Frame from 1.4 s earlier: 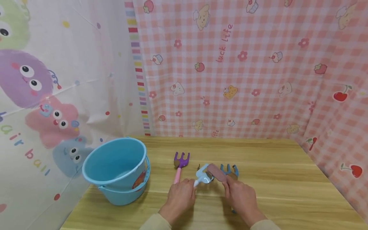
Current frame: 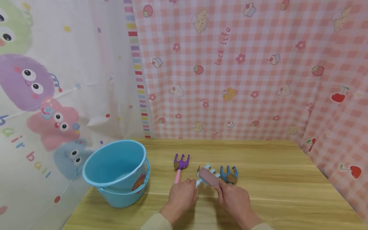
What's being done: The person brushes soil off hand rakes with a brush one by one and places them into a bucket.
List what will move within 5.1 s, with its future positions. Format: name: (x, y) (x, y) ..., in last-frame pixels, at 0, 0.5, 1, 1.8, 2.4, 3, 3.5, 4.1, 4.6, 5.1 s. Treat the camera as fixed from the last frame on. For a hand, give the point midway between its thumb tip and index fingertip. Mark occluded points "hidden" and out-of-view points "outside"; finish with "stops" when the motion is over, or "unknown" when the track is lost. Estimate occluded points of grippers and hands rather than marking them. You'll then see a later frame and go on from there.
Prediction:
pink brush: (214, 182) (223, 175) (228, 174) (229, 175) (223, 177) (226, 175) (218, 181) (223, 176) (217, 176) (234, 175)
right hand: (214, 183) (223, 178) (226, 175) (227, 177) (224, 180) (225, 175) (219, 181) (224, 176) (219, 176) (230, 176)

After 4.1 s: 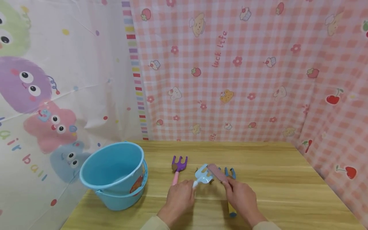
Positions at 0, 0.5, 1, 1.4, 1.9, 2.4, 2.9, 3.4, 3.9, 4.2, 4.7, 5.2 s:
light blue hand rake: (197, 181) (199, 181) (197, 179) (200, 181) (197, 171) (190, 163) (181, 150) (163, 142) (142, 137) (125, 139) (107, 149) (103, 151)
pink brush: (221, 178) (215, 177) (231, 177) (216, 175) (234, 176) (239, 178) (244, 179) stops
left hand: (192, 185) (194, 184) (192, 182) (193, 184) (190, 175) (185, 164) (175, 158) (157, 147) (139, 142) (122, 143) (105, 151) (99, 152)
right hand: (222, 178) (217, 177) (228, 178) (216, 179) (233, 180) (240, 180) (243, 181) stops

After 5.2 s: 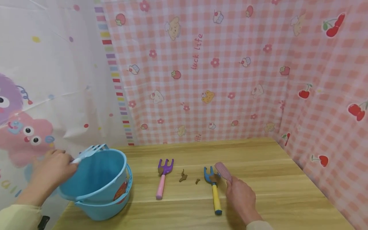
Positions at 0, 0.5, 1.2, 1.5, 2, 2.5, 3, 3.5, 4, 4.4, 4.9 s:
light blue hand rake: (79, 159) (84, 169) (91, 177) (95, 179) (97, 180) (97, 186) (95, 188) stops
left hand: (78, 161) (81, 171) (92, 176) (95, 177) (97, 178) (98, 173) (102, 166) (118, 155) (148, 159) (162, 173) (162, 178)

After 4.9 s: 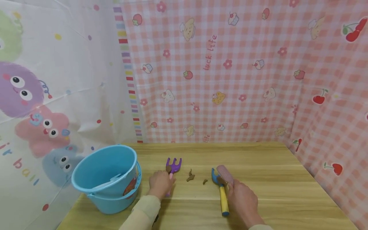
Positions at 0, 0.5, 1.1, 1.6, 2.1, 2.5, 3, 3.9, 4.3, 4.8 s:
pink brush: (229, 179) (231, 180) (231, 180) (229, 179) (228, 179) (226, 179) (221, 176) (209, 177) (204, 179) (204, 180)
purple rake with pink handle: (171, 174) (171, 174) (170, 174) (167, 172) (165, 172) (167, 171) (173, 174) (185, 180) stops
left hand: (171, 176) (173, 177) (170, 176) (168, 174) (165, 174) (167, 173) (171, 176) (182, 183) stops
right hand: (229, 183) (230, 182) (231, 183) (228, 182) (227, 182) (226, 182) (220, 181) (208, 176) (204, 180) (204, 182)

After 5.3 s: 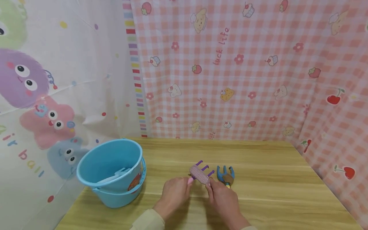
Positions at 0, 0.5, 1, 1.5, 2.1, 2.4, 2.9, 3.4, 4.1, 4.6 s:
pink brush: (205, 180) (208, 179) (217, 175) (210, 179) (211, 175) (205, 179) (211, 178) (205, 178) (207, 178) (215, 175)

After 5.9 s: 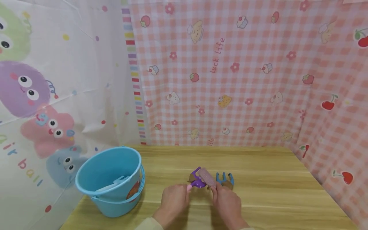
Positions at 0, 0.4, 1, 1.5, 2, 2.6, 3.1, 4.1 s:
pink brush: (211, 183) (207, 183) (209, 183) (211, 183) (203, 185) (207, 181) (210, 181) (204, 183)
right hand: (211, 182) (207, 185) (208, 184) (210, 185) (204, 186) (206, 183) (208, 181) (205, 185)

